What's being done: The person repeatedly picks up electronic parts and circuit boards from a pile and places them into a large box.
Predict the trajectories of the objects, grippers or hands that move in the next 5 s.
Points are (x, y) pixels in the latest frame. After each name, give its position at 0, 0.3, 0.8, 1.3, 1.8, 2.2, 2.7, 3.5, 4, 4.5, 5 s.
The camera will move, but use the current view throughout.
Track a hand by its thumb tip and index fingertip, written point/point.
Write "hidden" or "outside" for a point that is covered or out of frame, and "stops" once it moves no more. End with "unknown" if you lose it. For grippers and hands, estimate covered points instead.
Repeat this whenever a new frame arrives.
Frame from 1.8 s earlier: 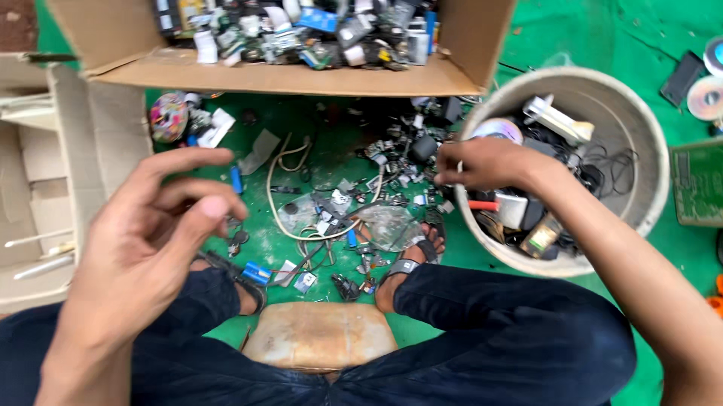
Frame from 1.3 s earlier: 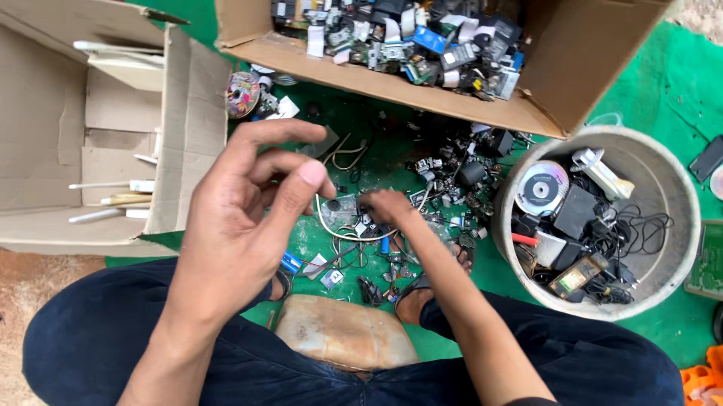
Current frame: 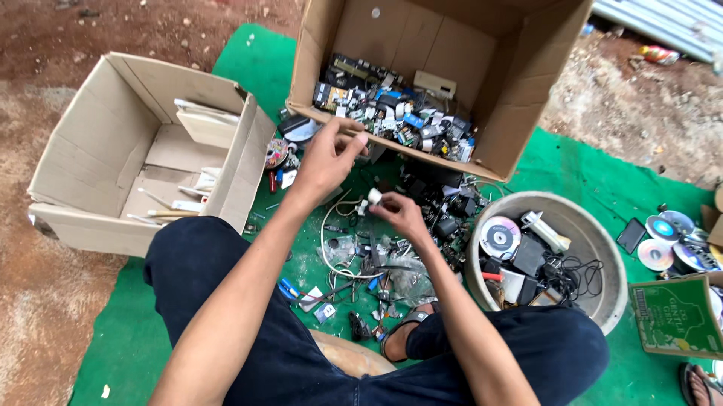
small circuit board with white and blue ribbon cable: (372, 201) (405, 157) (427, 138) (436, 132) (443, 134) (442, 133) (442, 125) hidden hidden hidden hidden
left hand: (365, 136)/(363, 128) (408, 157)/(396, 142) (419, 137)/(414, 125) (422, 134)/(422, 117) (430, 140)/(427, 99) (429, 142)/(425, 102) (421, 141)/(416, 100) (340, 114)/(335, 94) (335, 110)/(330, 99) (340, 108)/(337, 97) (366, 127)/(365, 109)
right hand: (369, 212)/(377, 203) (413, 163)/(413, 160) (444, 147)/(438, 138) (457, 142)/(452, 127) (460, 146)/(467, 124) (459, 149)/(465, 124) (458, 132)/(467, 112) (446, 140)/(449, 133) (420, 223)/(421, 223) (402, 223)/(400, 209) (385, 192)/(392, 185)

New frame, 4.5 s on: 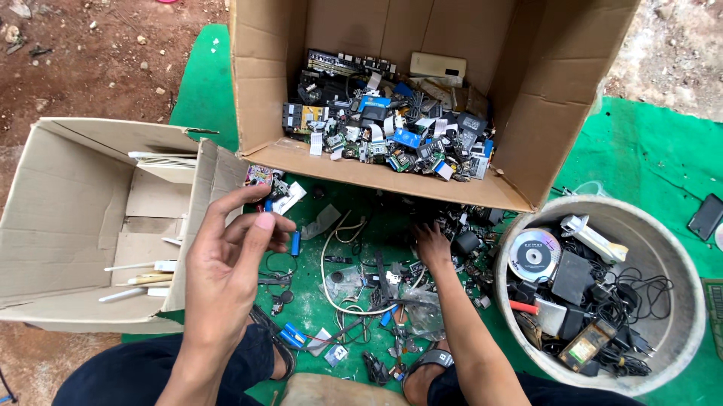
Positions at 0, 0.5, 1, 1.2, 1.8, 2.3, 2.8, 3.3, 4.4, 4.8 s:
small metal-backed circuit board with white ribbon cable: hidden (377, 242) (408, 220) (417, 224) (425, 230) (426, 226) (442, 255) (446, 271) (438, 164) (421, 165)
left hand: (269, 217)/(268, 190) (312, 235)/(311, 203) (401, 240)/(390, 206) (400, 237)/(396, 209) (399, 245)/(399, 212) (397, 227)/(403, 213) (409, 260)/(409, 221) (417, 284)/(414, 231) (309, 252)/(306, 210) (281, 232)/(284, 197)
right hand: (415, 242)/(412, 225) (380, 242)/(390, 228) (434, 225)/(430, 222) (447, 236)/(437, 223) (455, 241)/(448, 223) (459, 245)/(454, 228) (483, 253)/(470, 229) (484, 272)/(500, 237) (434, 155)/(442, 151) (442, 210)/(447, 208)

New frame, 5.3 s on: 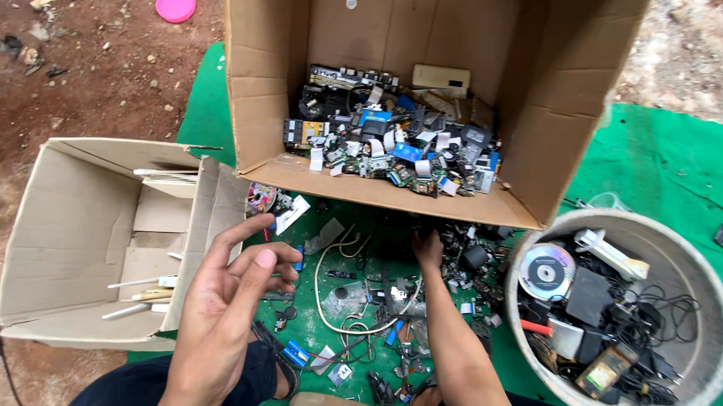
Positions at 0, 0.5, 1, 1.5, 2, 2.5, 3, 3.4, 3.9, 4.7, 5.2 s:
small dark green circuit board: hidden hidden (384, 236) (402, 265) (412, 280) (413, 286) (415, 288) (417, 292) (419, 295) (429, 221) (409, 171)
left hand: (267, 256)/(271, 221) (274, 263)/(280, 230) (302, 275)/(303, 236) (376, 275)/(384, 246) (381, 296)/(388, 265) (385, 298)/(387, 268) (384, 310)/(389, 276) (377, 325)/(387, 275) (377, 321)/(384, 276) (318, 302)/(324, 254) (251, 292)/(253, 242)
right hand: (412, 229)/(418, 232) (416, 222)/(426, 231) (389, 232)/(386, 227) (420, 274)/(410, 249) (445, 274)/(433, 252) (446, 276)/(438, 265) (451, 276)/(445, 262) (454, 284)/(450, 260) (454, 291)/(458, 269) (432, 217)/(439, 203) (401, 175)/(404, 168)

